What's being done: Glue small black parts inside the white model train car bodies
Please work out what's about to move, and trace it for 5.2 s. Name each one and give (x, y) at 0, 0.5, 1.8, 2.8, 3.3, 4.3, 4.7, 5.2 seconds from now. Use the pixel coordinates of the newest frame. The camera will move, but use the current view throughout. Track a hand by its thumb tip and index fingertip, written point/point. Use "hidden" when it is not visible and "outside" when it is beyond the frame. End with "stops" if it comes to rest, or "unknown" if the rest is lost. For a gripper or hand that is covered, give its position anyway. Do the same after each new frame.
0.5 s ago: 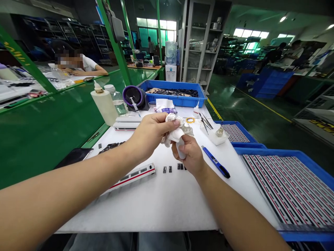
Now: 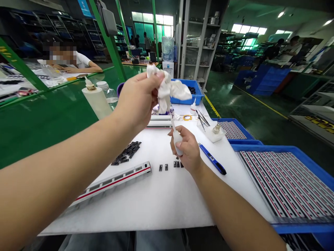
crumpled white tissue: (166, 88) hidden (177, 135) stops
small white glue bottle: (178, 142) (187, 138) (168, 140) (167, 139) (173, 137) (165, 155) (164, 155) (162, 155)
white train car body with red stripe: (109, 184) (109, 184) (109, 184) (67, 201) (69, 199) (73, 197) stops
right hand: (176, 144)/(171, 136) (183, 133)/(183, 135) (159, 143)/(160, 143) (161, 141)/(168, 133) (173, 136)/(176, 128) (155, 151)/(155, 160) (154, 153)/(154, 160) (152, 153)/(152, 161)

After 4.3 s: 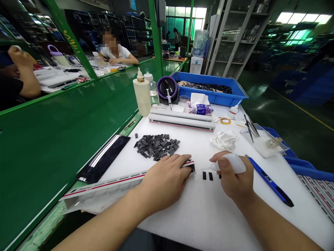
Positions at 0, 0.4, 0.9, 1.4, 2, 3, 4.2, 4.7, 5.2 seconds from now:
small white glue bottle: (231, 165) (224, 164) (222, 163) (221, 163) (221, 163) (252, 151) (211, 145) stops
white train car body with red stripe: (130, 185) (130, 185) (131, 184) (130, 184) hidden (130, 183) (131, 185) (135, 181) (124, 188)
right hand: (217, 158)/(211, 166) (210, 158)/(205, 165) (209, 158)/(204, 166) (208, 157)/(205, 166) (209, 157)/(206, 166) (250, 142)/(232, 151) (212, 148)/(212, 133) (281, 131)/(283, 131) unknown

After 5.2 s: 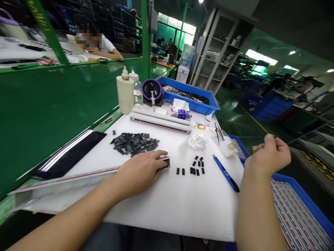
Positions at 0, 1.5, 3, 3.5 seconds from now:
thin metal pin: hidden (176, 157) (191, 147) (185, 151)

